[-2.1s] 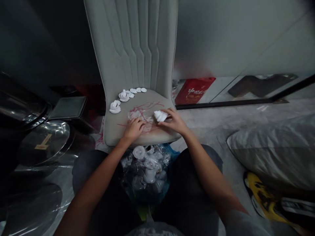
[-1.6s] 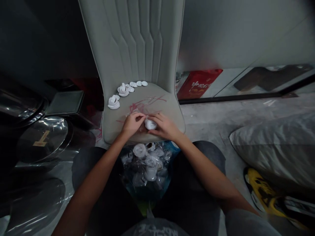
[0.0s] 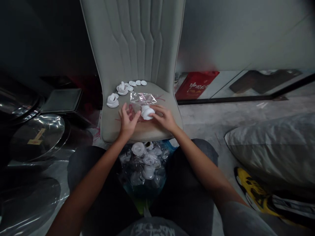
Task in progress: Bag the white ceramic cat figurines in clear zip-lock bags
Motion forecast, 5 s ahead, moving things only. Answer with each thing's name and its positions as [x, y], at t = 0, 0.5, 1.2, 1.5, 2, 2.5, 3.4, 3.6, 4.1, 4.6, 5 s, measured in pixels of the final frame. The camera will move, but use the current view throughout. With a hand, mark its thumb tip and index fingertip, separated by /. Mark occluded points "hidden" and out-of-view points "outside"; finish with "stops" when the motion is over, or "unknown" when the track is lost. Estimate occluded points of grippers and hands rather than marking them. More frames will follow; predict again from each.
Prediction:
small clear plastic bag: [142, 105] [140, 109] [143, 111] stops
left hand: [139, 111]/[133, 103] [146, 119]/[144, 112] [144, 119]/[145, 116] [147, 120]/[148, 117] [144, 121]/[140, 117] [144, 122]/[142, 120] [144, 120]/[142, 117] stops
right hand: [149, 114]/[147, 108] [145, 120]/[141, 110] [145, 116]/[145, 107] [147, 113]/[141, 106] [148, 113]/[145, 105] [144, 123]/[143, 123] stops

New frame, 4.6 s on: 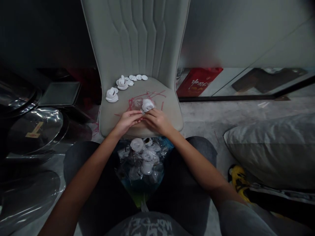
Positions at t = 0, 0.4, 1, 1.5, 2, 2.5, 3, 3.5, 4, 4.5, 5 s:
white ceramic figurine: [147, 105] [147, 104] [147, 107] [147, 107] [148, 108] [149, 114] [149, 112] stops
small clear plastic bag: [143, 107] [144, 106] [144, 109] [146, 112] [148, 112] [147, 111] [146, 110] [147, 111] [146, 111] [147, 110] [148, 112]
left hand: [143, 115]/[142, 113] [143, 115]/[141, 113] [140, 115]/[130, 116] [129, 121]/[131, 119] [141, 116]/[143, 116] [135, 104]/[134, 105] [130, 102]/[131, 104] [133, 105]/[132, 103] [132, 104]/[127, 103] [132, 105]/[133, 102] [132, 107]/[134, 107]
right hand: [144, 119]/[140, 118] [143, 119]/[141, 119] [177, 100]/[174, 104] [171, 114]/[170, 109] [156, 115]/[154, 115] [159, 107]/[161, 108] [160, 102]/[161, 107] [159, 103]/[162, 106] [161, 103]/[165, 105] [161, 105]/[158, 103] [160, 107]/[159, 107]

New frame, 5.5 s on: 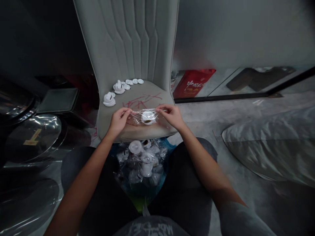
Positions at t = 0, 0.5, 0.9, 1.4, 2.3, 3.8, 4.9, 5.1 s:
white ceramic figurine: [148, 117] [151, 114] [158, 128] [151, 151] hidden hidden hidden hidden
small clear plastic bag: [145, 117] [148, 114] [155, 128] [151, 152] hidden hidden hidden hidden
left hand: [131, 110]/[132, 112] [133, 108]/[132, 110] [140, 123]/[140, 124] [141, 142]/[143, 142] [130, 107]/[129, 103] [146, 114]/[142, 97] unknown
right hand: [155, 109]/[155, 110] [159, 107]/[160, 105] [166, 128]/[164, 122] [158, 129]/[156, 117] [145, 108]/[143, 101] [137, 108]/[134, 103] [134, 111]/[134, 96] [138, 103]/[131, 101]

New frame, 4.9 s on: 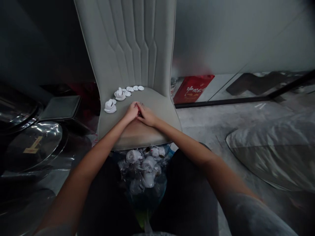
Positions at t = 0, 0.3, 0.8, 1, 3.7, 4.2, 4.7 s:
bunch of red peel-off strips: [138, 110] [136, 108] [139, 115] [137, 117] [84, 143] [84, 143] hidden
right hand: [135, 117]/[135, 103] [139, 109]/[132, 107] [137, 120]/[138, 114] [137, 122]/[137, 121] [70, 112]/[73, 114] [52, 101]/[49, 101] [144, 114]/[141, 119]

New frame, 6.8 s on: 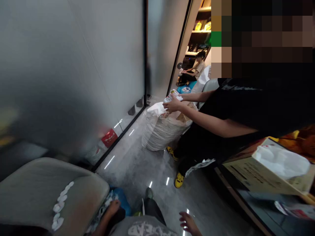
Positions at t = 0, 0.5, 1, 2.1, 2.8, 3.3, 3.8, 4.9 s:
right hand: [180, 213]/[180, 217] [202, 130]/[194, 138] [165, 153]/[166, 159] [222, 101]/[221, 101] [215, 100]/[216, 98] [216, 99]/[216, 98] [215, 100]/[216, 97] [217, 97]/[216, 97]

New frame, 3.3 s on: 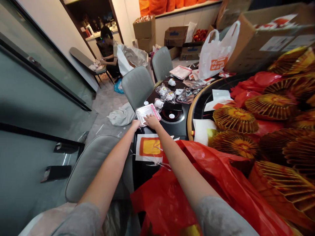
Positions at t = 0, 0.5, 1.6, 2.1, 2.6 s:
right hand: [144, 124]/[144, 118] [144, 125]/[144, 117] [143, 118]/[142, 116] [145, 114]/[145, 114] [147, 114]/[148, 109]

